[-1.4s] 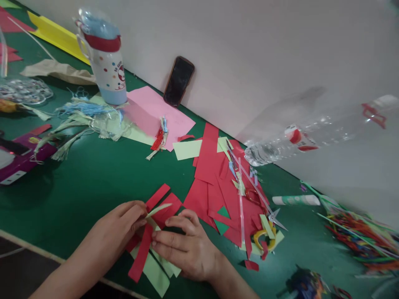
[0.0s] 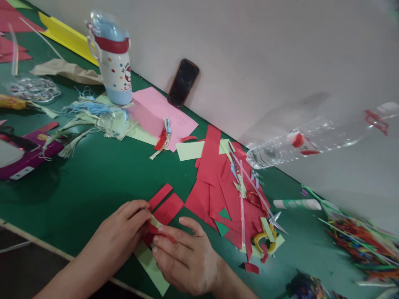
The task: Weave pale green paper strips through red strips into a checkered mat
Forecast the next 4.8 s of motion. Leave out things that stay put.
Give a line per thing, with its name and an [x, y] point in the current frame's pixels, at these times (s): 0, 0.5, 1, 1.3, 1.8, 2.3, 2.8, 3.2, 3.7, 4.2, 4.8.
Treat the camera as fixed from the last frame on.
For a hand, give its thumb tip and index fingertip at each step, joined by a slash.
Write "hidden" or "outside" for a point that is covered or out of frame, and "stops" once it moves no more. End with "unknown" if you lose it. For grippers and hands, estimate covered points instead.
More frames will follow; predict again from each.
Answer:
left hand: [140, 221]/[152, 220] [141, 221]/[153, 218] [149, 219]/[154, 215] [148, 219]/[152, 220] [144, 217]/[153, 216] [144, 223]/[154, 221] [151, 230]/[162, 228] [156, 227]/[157, 226] [155, 223]/[156, 226] [156, 223]/[156, 226] [154, 228]/[157, 224]
right hand: [162, 259]/[154, 255] [159, 242]/[159, 220] [172, 229]/[168, 229] [173, 238]/[167, 234] [166, 257]/[165, 234] [173, 246]/[166, 236] [171, 245]/[167, 231] [181, 221]/[175, 207] [175, 208]/[174, 200] [177, 220]/[175, 219] [178, 229]/[174, 230]

